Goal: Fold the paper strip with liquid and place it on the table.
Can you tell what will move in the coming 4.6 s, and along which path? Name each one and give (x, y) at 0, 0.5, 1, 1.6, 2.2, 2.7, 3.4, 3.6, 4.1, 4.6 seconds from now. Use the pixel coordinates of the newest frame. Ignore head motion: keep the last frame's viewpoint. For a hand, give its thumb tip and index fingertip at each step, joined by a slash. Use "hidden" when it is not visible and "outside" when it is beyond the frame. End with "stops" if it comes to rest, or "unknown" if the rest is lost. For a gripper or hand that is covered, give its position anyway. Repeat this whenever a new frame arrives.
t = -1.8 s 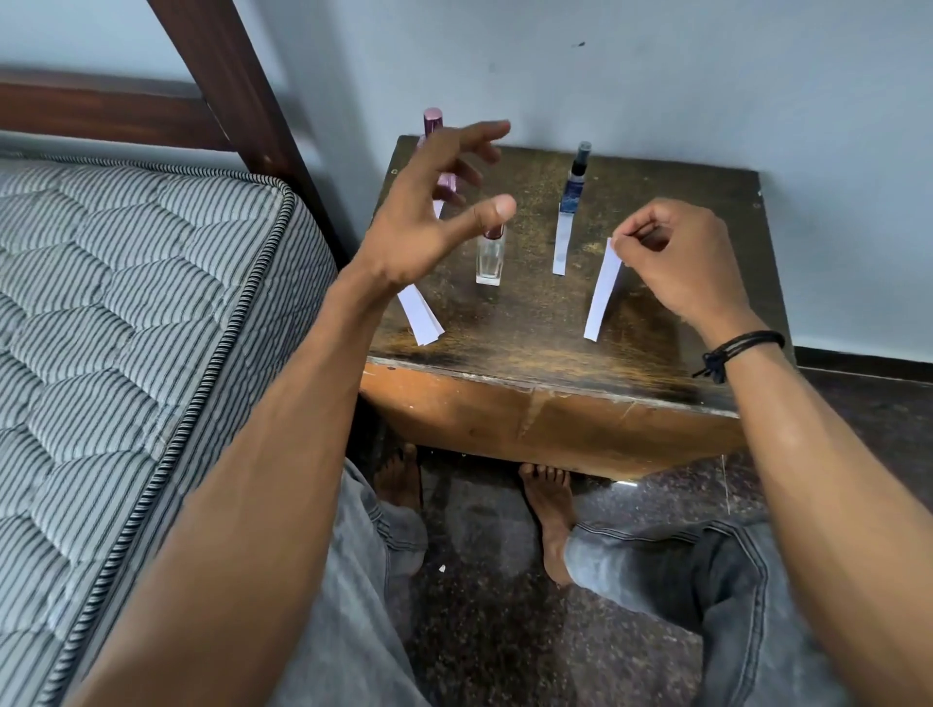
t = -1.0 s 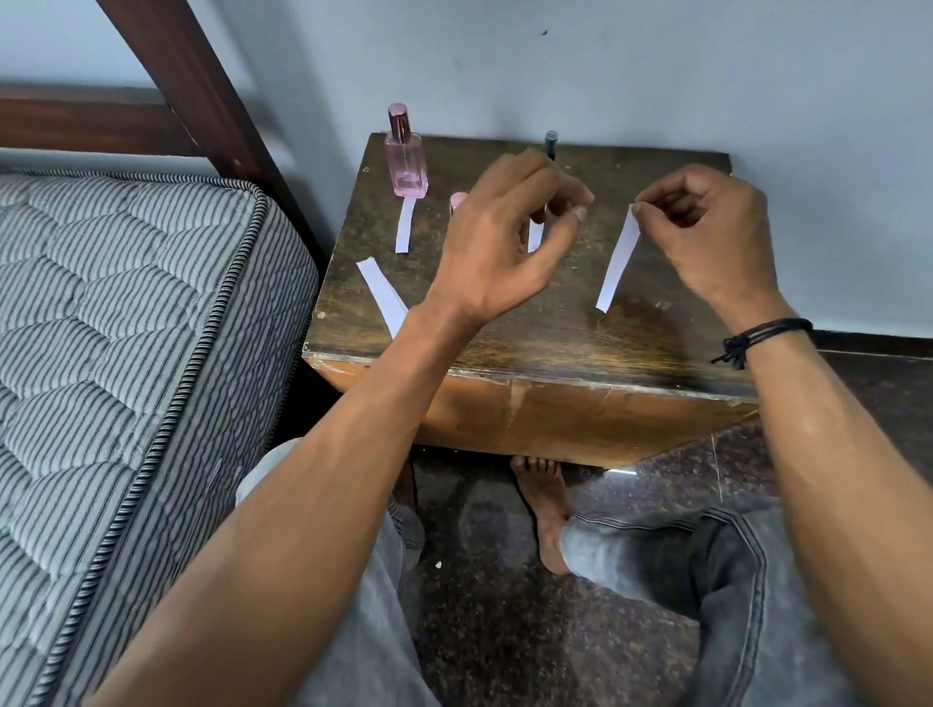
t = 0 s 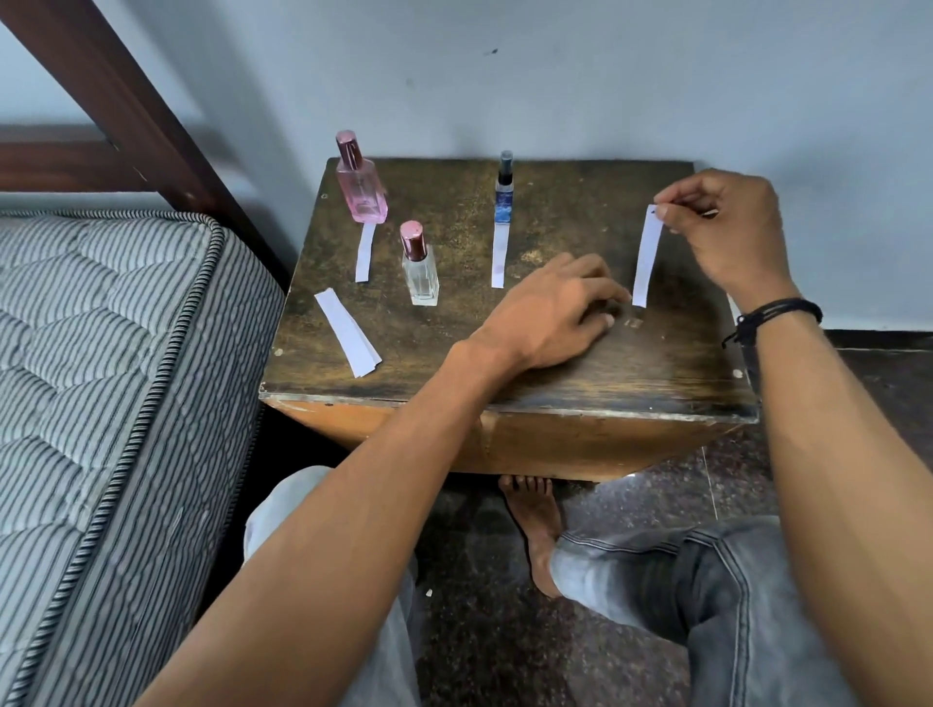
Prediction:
clear perfume bottle with pink cap: (418, 268) (418, 268) (418, 268) (418, 268) (418, 268) (418, 268) (418, 268) (411, 270) (450, 254) (560, 224)
left hand: (608, 318)/(623, 298) (623, 317)/(641, 289) (625, 317)/(644, 297) (628, 317)/(645, 297) (628, 322)/(644, 300) (516, 326)/(534, 323) (384, 285)/(383, 273) (400, 290)/(402, 274) (439, 275)/(437, 259) (534, 248)/(539, 236)
right hand: (661, 207)/(657, 198) (645, 227)/(641, 218) (644, 227)/(641, 219) (643, 228)/(639, 224) (656, 216)/(644, 211) (580, 230)/(570, 223) (436, 295)/(435, 260) (426, 294)/(430, 264) (464, 279)/(465, 253) (556, 252)/(561, 228)

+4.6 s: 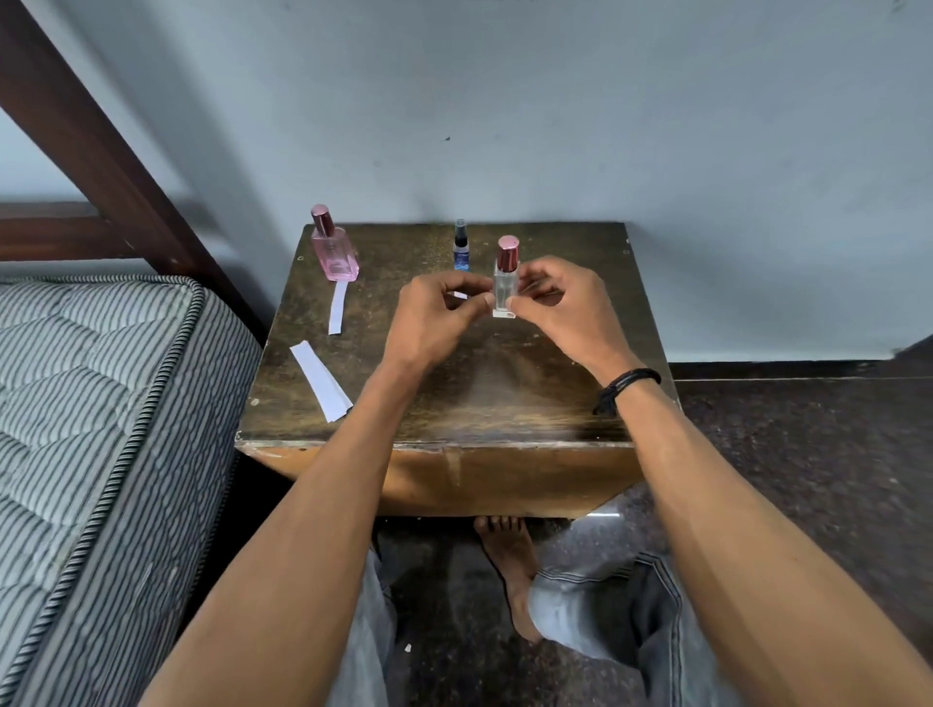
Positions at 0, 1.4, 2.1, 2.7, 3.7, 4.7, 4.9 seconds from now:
clear perfume bottle with pink cap: (506, 280) (597, 249) stops
left hand: (488, 300)/(492, 289) (579, 293)/(585, 253) (575, 311)/(576, 253) (575, 309)/(573, 253) (573, 311)/(572, 255) (567, 310)/(570, 253) (557, 309)/(560, 258)
right hand: (507, 302)/(510, 282) (600, 272)/(601, 245) (594, 274)/(595, 245) (594, 276)/(593, 246) stops

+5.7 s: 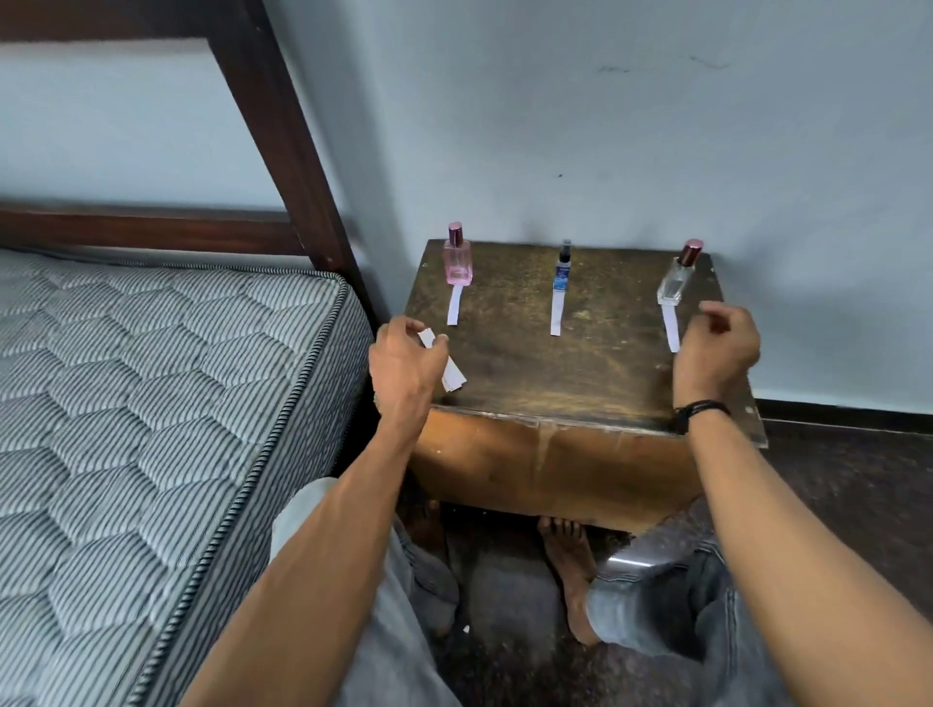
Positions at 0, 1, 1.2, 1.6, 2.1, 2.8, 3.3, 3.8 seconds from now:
stack of white paper strips: (443, 361) (434, 357) (434, 357) (433, 357) (432, 357) (431, 357) (424, 361) (422, 361)
left hand: (440, 338)/(425, 333) (409, 356)/(423, 334) (417, 348)/(425, 336) (416, 349)/(428, 339) (407, 352)/(423, 342) (402, 348)/(420, 343) (398, 347)/(415, 346) (400, 336)/(417, 341)
right hand: (705, 327)/(696, 310) (456, 364)/(445, 347) (458, 366)/(447, 352) (453, 372)/(438, 358) (456, 370)/(441, 358) (449, 373)/(436, 359) (443, 377)/(428, 366) (447, 373)/(434, 360)

